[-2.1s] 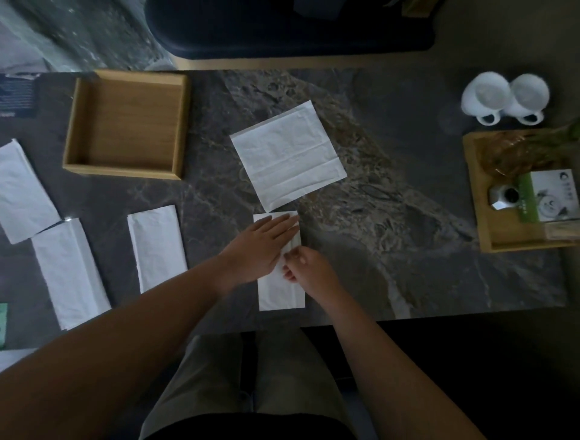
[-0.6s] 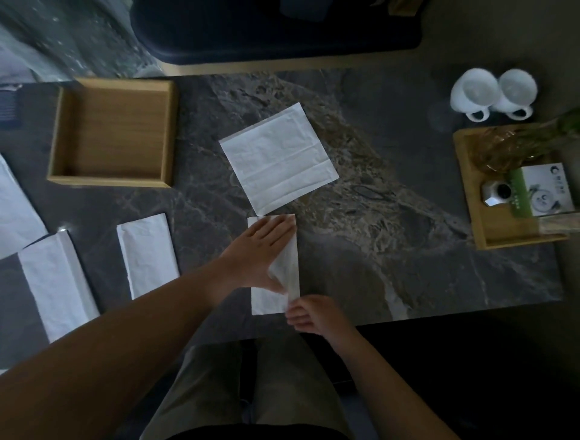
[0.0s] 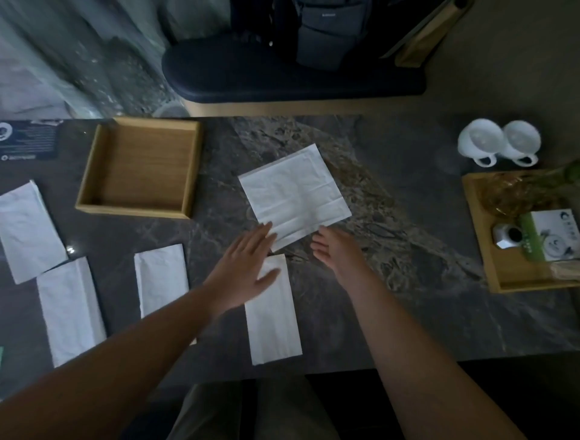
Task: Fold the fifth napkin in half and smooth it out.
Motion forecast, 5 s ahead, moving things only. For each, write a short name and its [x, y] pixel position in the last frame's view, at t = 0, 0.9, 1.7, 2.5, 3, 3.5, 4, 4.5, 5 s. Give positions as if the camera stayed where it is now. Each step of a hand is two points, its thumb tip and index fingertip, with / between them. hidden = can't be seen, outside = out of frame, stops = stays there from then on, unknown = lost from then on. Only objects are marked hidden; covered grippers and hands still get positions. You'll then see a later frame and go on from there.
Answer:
white paper napkin: [295, 196] [290, 180] [308, 204] [307, 202] [303, 200] [283, 199] stops
left hand: [281, 269]/[276, 231] [277, 218]/[281, 199] [272, 223]/[274, 200] [278, 230]/[275, 194] [282, 234]/[280, 196] [267, 225]/[266, 196] [266, 230]/[268, 202] [263, 229]/[267, 201] [263, 229]/[265, 198]
right hand: [318, 228]/[311, 232] [300, 204]/[299, 211] [336, 206]/[339, 218] [340, 204]/[343, 211] [326, 185]/[330, 197] [282, 181]/[288, 192] [272, 195]/[278, 203] [264, 182]/[274, 206] [294, 181]/[307, 182]

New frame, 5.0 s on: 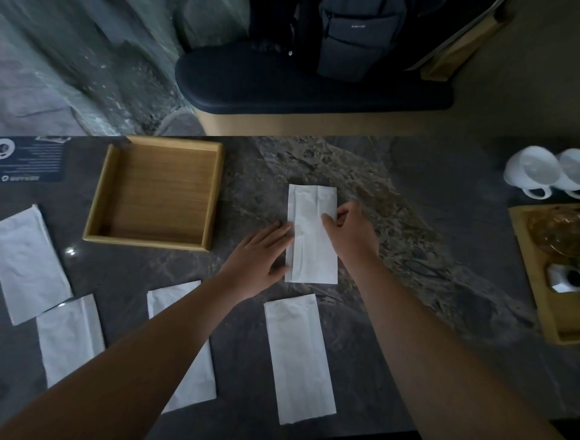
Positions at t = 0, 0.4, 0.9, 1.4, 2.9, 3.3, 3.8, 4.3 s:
left hand: [291, 266]/[293, 230] [292, 264]/[293, 229] [291, 265]/[293, 229] [290, 264]/[293, 232] [273, 280]/[294, 262] [273, 280]/[293, 264] [276, 277]/[293, 264] [319, 217]/[335, 195]
right hand: [326, 212]/[339, 213] [301, 215]/[311, 221] [290, 216]/[307, 235] [298, 217]/[305, 232] [307, 206]/[306, 214] [326, 175]/[325, 181] [326, 248]/[318, 257] [326, 230]/[323, 243]

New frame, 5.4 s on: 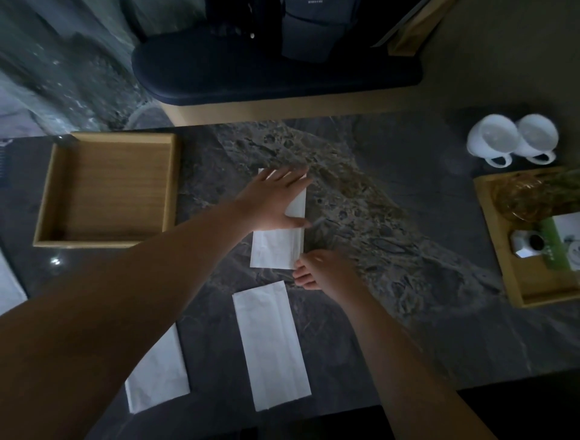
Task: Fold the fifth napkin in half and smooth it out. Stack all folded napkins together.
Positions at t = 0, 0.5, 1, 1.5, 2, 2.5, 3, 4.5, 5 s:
white paper napkin: [271, 345] [271, 345] [260, 357] [258, 322] [267, 235] [283, 224] [278, 214] [276, 218] [260, 224]
left hand: [308, 221]/[308, 173] [233, 276]/[233, 288] [230, 322]/[226, 320] [238, 293]/[249, 296] [260, 223]/[256, 226] [267, 217]/[269, 224] [257, 204]/[258, 207] [267, 221]/[253, 219] [244, 204]/[240, 211]
right hand: [303, 261]/[297, 272] [299, 310]/[298, 314] [266, 333]/[273, 333] [262, 300]/[262, 301] [292, 216]/[290, 218] [298, 196]/[301, 203] [296, 189]/[299, 196] [286, 204]/[290, 211] [261, 205]/[262, 210]

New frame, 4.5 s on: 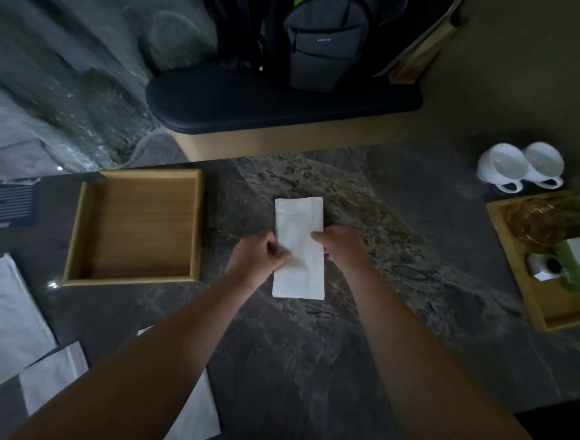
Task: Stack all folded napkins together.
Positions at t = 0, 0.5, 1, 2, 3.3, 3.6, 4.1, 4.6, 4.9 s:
white paper napkin: [299, 248] [289, 257] [205, 334] [171, 388] [174, 390] [171, 394] [77, 431] [50, 433] [57, 428]
left hand: [291, 252]/[277, 250] [277, 240]/[265, 242] [195, 325]/[198, 313] [150, 383]/[145, 380] [163, 382]/[145, 401] [155, 379]/[144, 399] [40, 429]/[85, 407] [31, 432]/[36, 429] [40, 427]/[42, 431]
right hand: [309, 234]/[313, 241] [291, 239]/[292, 244] [219, 306]/[221, 307] [191, 361]/[197, 368] [189, 371]/[195, 378] [175, 375]/[188, 377] [74, 404]/[85, 401] [65, 404]/[78, 405] [73, 397]/[87, 397]

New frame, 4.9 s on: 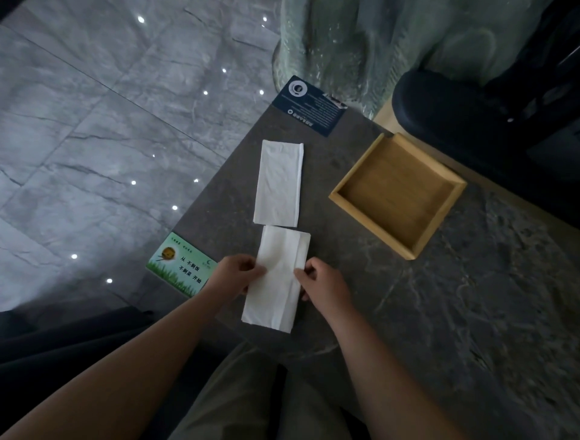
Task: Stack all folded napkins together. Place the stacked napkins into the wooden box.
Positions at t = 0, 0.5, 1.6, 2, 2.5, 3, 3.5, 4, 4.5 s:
white paper napkin: [275, 279] [277, 278] [269, 249] [270, 207] [278, 184] [276, 183] [276, 183] [277, 180] [333, 179]
left hand: [264, 269]/[262, 272] [264, 271]/[248, 269] [253, 242]/[259, 245] [260, 201]/[261, 199] [262, 179]/[263, 178] [261, 178]/[250, 180] [265, 182]/[249, 187] [267, 174]/[251, 183] [328, 169]/[324, 174]
right hand: [296, 269]/[301, 275] [303, 266]/[313, 261] [277, 230]/[279, 229] [292, 190]/[294, 191] [300, 172]/[302, 173] [297, 170]/[305, 172] [291, 175]/[304, 174] [289, 167]/[291, 170] [350, 161]/[350, 162]

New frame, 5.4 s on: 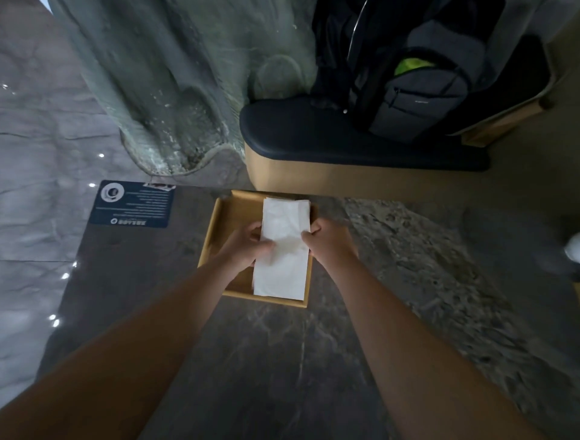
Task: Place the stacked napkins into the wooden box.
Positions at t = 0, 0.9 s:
left hand: [278, 243]/[267, 226] [275, 284]/[273, 249]
right hand: [304, 233]/[308, 237] [289, 260]/[293, 226]

